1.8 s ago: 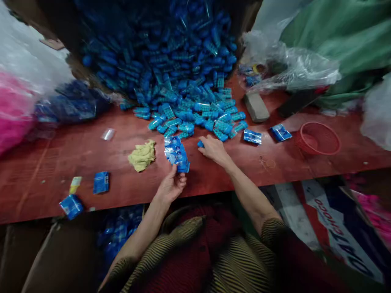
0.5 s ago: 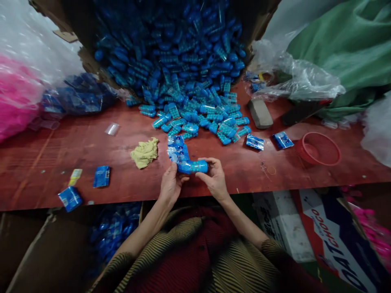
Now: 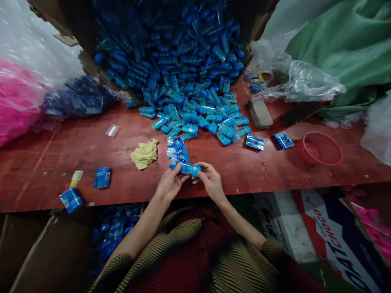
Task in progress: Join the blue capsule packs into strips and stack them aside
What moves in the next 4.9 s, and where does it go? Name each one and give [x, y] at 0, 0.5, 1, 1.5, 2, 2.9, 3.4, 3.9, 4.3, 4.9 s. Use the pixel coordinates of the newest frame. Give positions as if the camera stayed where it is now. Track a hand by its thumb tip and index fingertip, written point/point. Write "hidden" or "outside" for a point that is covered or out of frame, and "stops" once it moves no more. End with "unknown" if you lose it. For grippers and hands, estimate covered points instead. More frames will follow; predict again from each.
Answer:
left hand: [182, 163]/[181, 164] [187, 165]/[188, 164] [192, 171]/[193, 166] [194, 170]/[195, 168] [192, 172]/[195, 170] [194, 172]/[197, 168] [197, 175]/[198, 170] [197, 177]/[197, 172] [195, 172]/[196, 170] [194, 174]/[195, 171]
right hand: [197, 172]/[196, 165] [190, 179]/[193, 164] [190, 190]/[190, 155] [190, 188]/[190, 155] [193, 188]/[189, 156] [194, 183]/[192, 155] [194, 185]/[190, 158] [195, 189]/[188, 160] [192, 185]/[187, 161] [190, 187]/[189, 160]

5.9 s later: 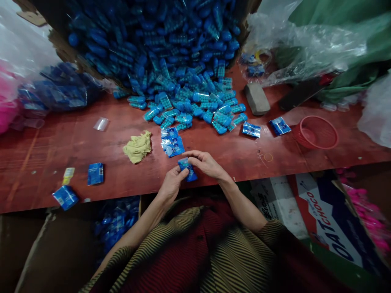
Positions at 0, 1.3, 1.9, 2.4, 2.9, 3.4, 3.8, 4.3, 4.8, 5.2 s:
blue capsule bottle: [188, 169] [189, 172] [180, 169] [182, 169] [181, 170] [179, 170] [178, 168] [175, 169] [161, 175] hidden
blue printed sleeve: [188, 169] [189, 172] [180, 169] [182, 169] [181, 170] [179, 170] [178, 168] [175, 169] [161, 175] hidden
left hand: [191, 169]/[192, 167] [195, 170]/[193, 167] [183, 160]/[181, 162] [182, 165]/[180, 165] [181, 166]/[177, 166] [176, 168]/[176, 166] [175, 171]/[175, 166] [173, 168]/[176, 169] [160, 174]/[161, 175] [93, 213]/[85, 210]
right hand: [186, 160]/[180, 156] [189, 164]/[185, 159] [184, 171]/[185, 158] [185, 168]/[182, 163] [182, 169]/[179, 164] [185, 163]/[181, 170] [181, 171]/[180, 168] [178, 172]/[178, 166] [166, 180]/[168, 177] [145, 153]/[144, 144]

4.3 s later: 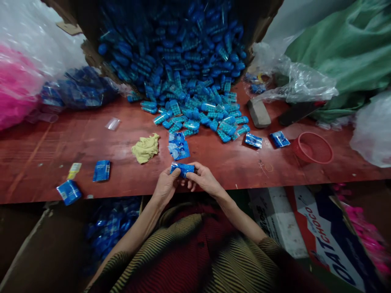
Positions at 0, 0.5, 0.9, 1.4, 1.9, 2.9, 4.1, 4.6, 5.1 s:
blue capsule bottle: [183, 170] [168, 175] hidden hidden hidden hidden hidden hidden hidden
blue printed sleeve: [183, 170] [168, 175] hidden hidden hidden hidden hidden hidden hidden
blue printed sleeve: hidden hidden hidden hidden [178, 153] [181, 152] [183, 152] [182, 153] [185, 157]
yellow cloth: [146, 148] [146, 148] [146, 148] [146, 144] [146, 139] stops
left hand: [182, 169]/[182, 171] [169, 173]/[168, 175] [95, 210]/[86, 207] [153, 153]/[140, 143] [162, 154]/[152, 144] [179, 150]/[177, 151] [182, 152]/[182, 154] [178, 153]/[181, 156] [182, 154]/[183, 159]
right hand: [185, 174]/[184, 168] [173, 181]/[174, 178] [154, 154]/[153, 145] [153, 150]/[147, 144] [182, 152]/[181, 147] [181, 145]/[180, 149] [184, 144]/[189, 153] [188, 154]/[186, 146] [191, 157]/[187, 146]

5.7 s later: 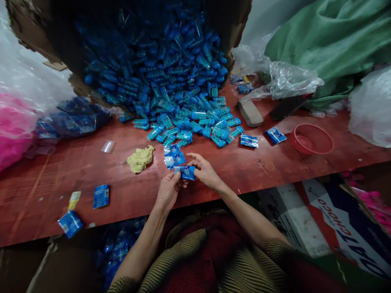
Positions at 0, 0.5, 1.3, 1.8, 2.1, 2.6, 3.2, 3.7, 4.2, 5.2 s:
blue capsule bottle: [218, 141] [218, 141] [205, 147] [197, 171] [197, 173] [197, 172] [194, 176] [187, 176] [186, 179] [191, 181]
blue printed sleeve: [186, 173] [185, 173] [178, 173] [179, 173] [180, 175] [180, 175] [182, 176] [184, 174] [184, 178] [190, 181]
left hand: [182, 173]/[184, 174] [180, 171]/[182, 176] [172, 171]/[176, 177] [174, 172]/[178, 176] [175, 174]/[179, 176] [174, 175]/[178, 176] [175, 173]/[178, 177] [182, 172]/[182, 174] [185, 175]/[187, 171] [191, 180]/[195, 175]
right hand: [190, 171]/[185, 155] [208, 151]/[207, 143] [205, 152]/[204, 146] [201, 177]/[193, 168] [202, 177]/[191, 170] [200, 177]/[192, 170] [199, 182]/[192, 173] [193, 186]/[186, 175] [194, 188]/[190, 166] [197, 187]/[190, 168]

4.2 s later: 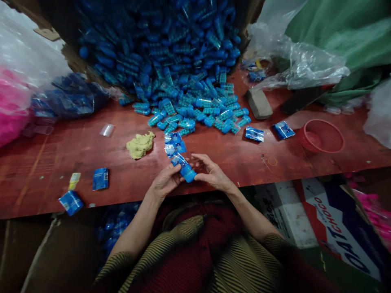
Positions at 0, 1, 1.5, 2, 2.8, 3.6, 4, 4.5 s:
blue capsule bottle: [185, 168] [190, 171] [188, 169] [106, 179] [96, 186] stops
blue printed sleeve: [183, 167] [190, 171] [188, 169] [106, 179] [96, 186] stops
left hand: [184, 165]/[186, 160] [190, 170]/[195, 165] [191, 168]/[193, 165] [122, 177]/[109, 172] [129, 161]/[115, 153] [176, 164]/[170, 153] [175, 165]/[169, 153] [171, 160]/[166, 152]
right hand: [192, 178]/[190, 155] [196, 177]/[190, 158] [197, 169]/[192, 157] [185, 170]/[180, 165] [172, 159]/[173, 144] [177, 152]/[174, 146] [182, 160]/[179, 157] [181, 154]/[180, 156]

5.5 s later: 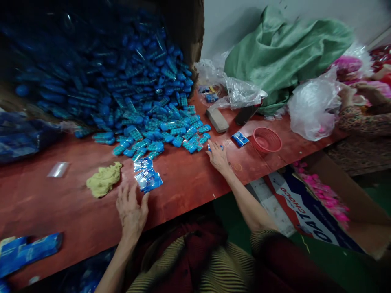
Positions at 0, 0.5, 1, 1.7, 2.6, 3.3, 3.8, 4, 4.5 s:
yellow cloth: [104, 180] [104, 180] [100, 176] [106, 189] stops
blue capsule bottle: hidden [184, 151] [173, 164] [173, 164] [173, 164] [173, 164] [173, 164] [173, 164] [174, 169]
blue capsule bottle: hidden [192, 148] [185, 154] stops
left hand: [147, 192]/[137, 182] [144, 194]/[134, 184] [106, 181]/[104, 172] [132, 203]/[130, 194] [150, 189]/[150, 191] [154, 187]/[154, 187] [150, 187]/[153, 188] [149, 187]/[154, 192] [150, 190]/[154, 197]
right hand: [208, 150]/[209, 140] [191, 144]/[192, 137] [106, 179]/[99, 171] [157, 182]/[155, 180] [152, 186]/[158, 192] [157, 184]/[163, 189] [159, 179]/[164, 191] [164, 172]/[162, 171] [176, 173]/[171, 164]

